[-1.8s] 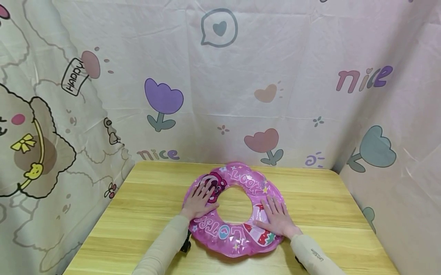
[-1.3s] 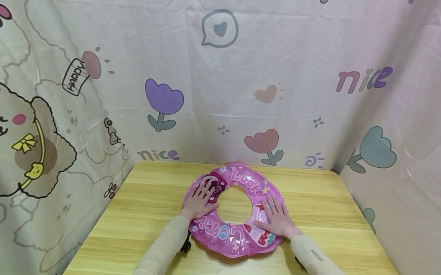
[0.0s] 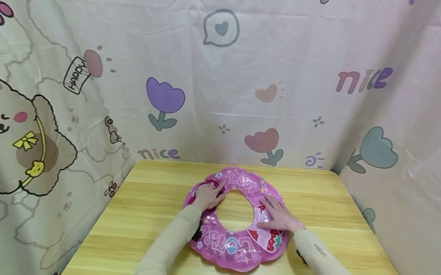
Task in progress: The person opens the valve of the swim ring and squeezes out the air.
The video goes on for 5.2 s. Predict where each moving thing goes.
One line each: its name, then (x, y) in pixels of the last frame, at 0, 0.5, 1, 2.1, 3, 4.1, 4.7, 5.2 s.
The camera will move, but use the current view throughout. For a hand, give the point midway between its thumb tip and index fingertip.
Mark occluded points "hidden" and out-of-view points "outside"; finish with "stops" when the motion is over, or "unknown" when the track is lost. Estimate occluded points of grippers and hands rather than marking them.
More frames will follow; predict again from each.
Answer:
pink inflatable swim ring: (236, 218) (236, 217) (236, 217) (236, 216) (236, 216) (236, 204) stops

